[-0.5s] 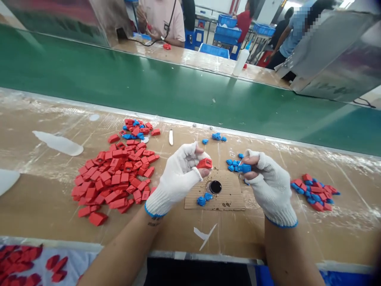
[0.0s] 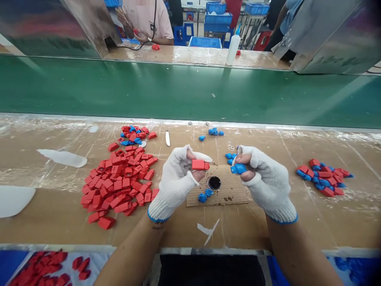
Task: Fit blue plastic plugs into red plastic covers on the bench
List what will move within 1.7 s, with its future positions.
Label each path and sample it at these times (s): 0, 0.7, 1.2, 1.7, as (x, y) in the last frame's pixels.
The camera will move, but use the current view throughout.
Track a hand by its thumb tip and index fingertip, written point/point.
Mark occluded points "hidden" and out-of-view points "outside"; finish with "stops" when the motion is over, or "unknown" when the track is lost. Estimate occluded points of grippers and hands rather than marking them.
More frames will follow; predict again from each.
red plastic cover: (200, 165) (207, 172) (208, 178) (215, 177)
blue plastic plug: (239, 168) (239, 173) (222, 178) (224, 173)
left hand: (209, 172)/(197, 160) (215, 179)/(209, 168) (212, 181)/(205, 184) (220, 186)/(211, 187)
right hand: (237, 168)/(235, 164) (237, 174)/(236, 168) (218, 182)/(221, 179) (221, 174)/(227, 181)

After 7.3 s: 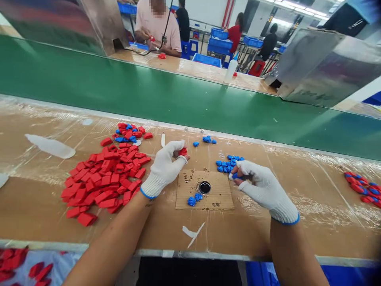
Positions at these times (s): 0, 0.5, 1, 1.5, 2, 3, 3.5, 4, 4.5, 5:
red plastic cover: (183, 151) (188, 149) (191, 143) (192, 142) (196, 155) (199, 177) (201, 183) (212, 181) (248, 178) (280, 174)
blue plastic plug: (235, 176) (211, 186) (207, 186) (209, 179) (222, 168) (218, 173) (213, 176) (232, 175) (262, 173) (275, 172)
left hand: (187, 155)/(185, 150) (185, 153)/(183, 152) (182, 151)/(182, 148) (180, 152)/(182, 149) (191, 160)/(192, 152) (210, 178)/(198, 174) (209, 181)/(201, 182) (219, 175)/(205, 181) (148, 159)/(152, 154) (145, 157)/(152, 154)
right hand: (235, 180)/(238, 182) (214, 186)/(220, 196) (212, 187)/(216, 193) (209, 179)/(215, 183) (219, 170)/(218, 164) (220, 174)/(221, 175) (218, 174)/(222, 191) (246, 177)/(229, 172) (269, 171)/(273, 171) (243, 181)/(240, 182)

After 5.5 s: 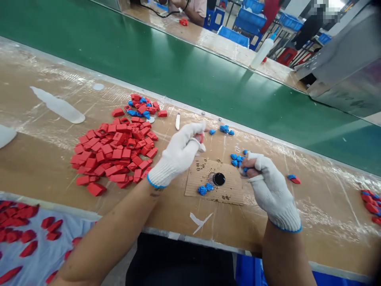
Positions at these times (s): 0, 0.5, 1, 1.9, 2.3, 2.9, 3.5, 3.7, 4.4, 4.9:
red plastic cover: (200, 138) (194, 134) (194, 134) (216, 148) (236, 160) (236, 166) (229, 163) (228, 162) (233, 159) (228, 166)
blue plastic plug: (245, 169) (231, 176) (221, 177) (247, 161) (255, 163) (254, 166) (249, 166) (245, 162) (244, 161) (241, 164)
left hand: (198, 138)/(205, 129) (197, 133)/(197, 127) (196, 133)/(196, 128) (219, 155)/(207, 147) (232, 167)/(225, 159) (235, 171)/(226, 164) (225, 169)/(226, 165) (228, 170)/(225, 164) (229, 167)/(224, 168) (221, 175)/(214, 180)
right hand: (245, 168)/(239, 169) (235, 177)/(239, 186) (228, 175)/(235, 185) (244, 162)/(242, 157) (249, 165)/(250, 158) (244, 169)/(248, 164) (242, 170)/(243, 163) (241, 161)/(239, 161) (240, 163)/(239, 157) (235, 167)/(232, 164)

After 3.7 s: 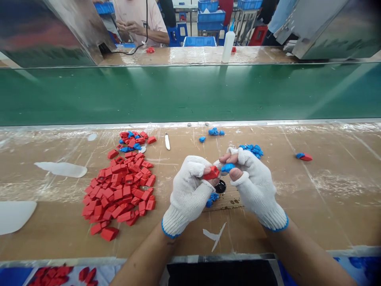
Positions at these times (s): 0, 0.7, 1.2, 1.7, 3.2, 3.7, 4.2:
red plastic cover: (211, 173) (213, 170) (215, 176) (219, 185) (313, 170) stops
blue plastic plug: (227, 168) (226, 167) (222, 173) (232, 187) (305, 169) stops
red plastic cover: hidden hidden hidden hidden hidden (185, 160) (175, 156)
blue plastic plug: hidden hidden hidden hidden hidden (256, 179) (228, 183)
left hand: (218, 178)/(211, 175) (216, 177)/(209, 180) (214, 185)/(208, 193) (221, 188)/(207, 189) unknown
right hand: (226, 167)/(225, 167) (227, 169)/(222, 163) (222, 174)/(217, 173) (221, 202)/(207, 184) (254, 171)/(251, 174) (258, 177)/(253, 177) (235, 183)/(241, 190)

